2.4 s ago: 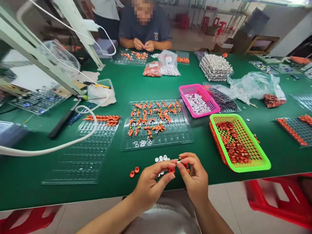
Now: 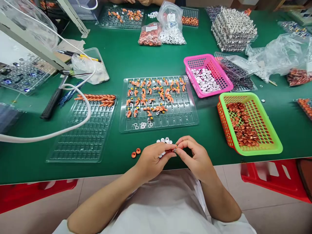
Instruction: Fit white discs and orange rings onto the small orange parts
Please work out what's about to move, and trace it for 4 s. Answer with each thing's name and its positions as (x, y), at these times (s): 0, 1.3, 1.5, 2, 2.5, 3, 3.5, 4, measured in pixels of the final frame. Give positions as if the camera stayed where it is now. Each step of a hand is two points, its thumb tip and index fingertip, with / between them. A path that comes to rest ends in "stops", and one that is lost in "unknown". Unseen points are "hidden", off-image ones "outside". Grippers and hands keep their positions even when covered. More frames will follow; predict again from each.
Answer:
small orange part assembly: (174, 150) (172, 148) (175, 148) (176, 147) (175, 147) (175, 150) (177, 151) (180, 156)
left hand: (174, 152)/(178, 149) (173, 151)/(175, 146) (174, 150)/(175, 146) (174, 153)/(174, 152) (170, 154)/(175, 152) (170, 155)/(173, 154) (175, 156)/(178, 151) (173, 160)/(179, 155)
right hand: (178, 149)/(177, 153) (176, 151)/(175, 150) (177, 152)/(175, 148) (176, 149)/(175, 144) (174, 147)/(173, 145) (174, 152)/(173, 150) (178, 153)/(175, 153) (177, 157)/(178, 159)

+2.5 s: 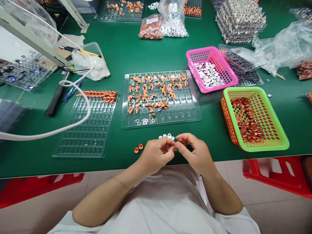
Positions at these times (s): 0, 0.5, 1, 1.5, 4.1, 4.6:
small orange part assembly: (177, 143) (177, 146) (180, 147) (182, 151) (169, 145) (171, 145)
left hand: (173, 150)/(177, 148) (172, 151)/(176, 150) (177, 151)/(181, 147) (176, 155)/(182, 151) (166, 143)/(166, 142) (169, 143)/(167, 141)
right hand: (176, 143)/(175, 141) (177, 148)/(175, 146) (180, 149)/(178, 149) (179, 152)/(180, 155) unknown

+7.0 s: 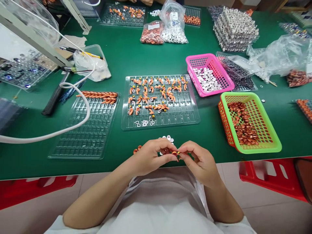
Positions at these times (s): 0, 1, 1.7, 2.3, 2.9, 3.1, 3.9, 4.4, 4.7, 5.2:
small orange part assembly: (176, 154) (178, 144) (179, 147) (179, 148) (178, 148) (176, 149) (178, 150) (176, 150) (176, 151) (174, 154)
left hand: (177, 157)/(179, 156) (180, 147)/(178, 143) (181, 150)/(179, 145) (180, 149)/(180, 144) (177, 150)/(180, 144) (175, 149)/(179, 146) (176, 152)/(182, 148) (176, 150)/(180, 147) (175, 152)/(179, 149) (172, 154)/(178, 153)

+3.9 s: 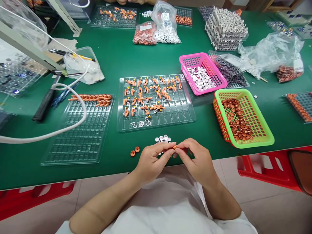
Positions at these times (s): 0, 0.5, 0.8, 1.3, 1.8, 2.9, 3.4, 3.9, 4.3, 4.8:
left hand: (173, 151)/(178, 147) (172, 149)/(176, 145) (172, 151)/(176, 148) (169, 153)/(175, 152) (173, 148)/(177, 145) (172, 149)/(176, 147) (172, 144)/(173, 144) (173, 145)/(175, 143) (171, 146)/(175, 142) (170, 147)/(173, 143)
right hand: (178, 149)/(178, 152) (177, 150)/(175, 151) (177, 151)/(176, 153) (175, 153)/(176, 157) (177, 148)/(176, 149) (174, 149)/(176, 151) (170, 159)/(172, 151) (176, 153)/(175, 152) (177, 149)/(177, 145) (176, 148)/(175, 145)

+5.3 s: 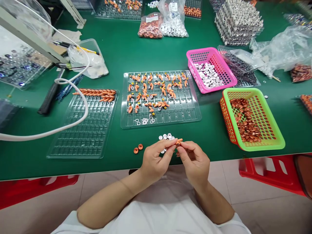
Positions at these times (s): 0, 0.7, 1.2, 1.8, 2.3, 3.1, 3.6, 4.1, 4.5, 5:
small orange part assembly: (178, 143) (179, 150) (179, 153) (178, 153) stops
left hand: (175, 147)/(179, 142) (178, 152)/(179, 148) (176, 155)/(182, 155) (175, 155)/(181, 155) (175, 155)/(180, 155) (174, 156)/(180, 156) stops
right hand: (180, 150)/(179, 146) (182, 153)/(179, 148) (181, 155)/(178, 150) (181, 156)/(179, 151) (181, 155)/(179, 150) (180, 157)/(179, 152) stops

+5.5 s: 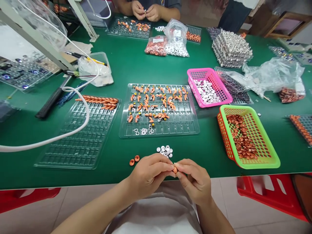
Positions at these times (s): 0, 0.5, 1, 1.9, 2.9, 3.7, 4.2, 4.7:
small orange part assembly: (175, 170) (174, 165) (174, 163) (171, 164) (171, 166) (174, 166) (174, 168) (173, 164)
left hand: (171, 170)/(176, 172) (174, 168)/(179, 161) (170, 165)/(178, 161) (171, 164)/(174, 164) (169, 167)/(177, 164) (173, 168)/(179, 163) (172, 171)/(180, 165) (167, 172)/(178, 164)
right hand: (179, 173)/(175, 168) (180, 170)/(174, 165) (178, 166)/(174, 162) (176, 168)/(174, 161) (172, 169)/(169, 167) (176, 168)/(174, 171) (176, 170)/(169, 169) (175, 170)/(170, 167)

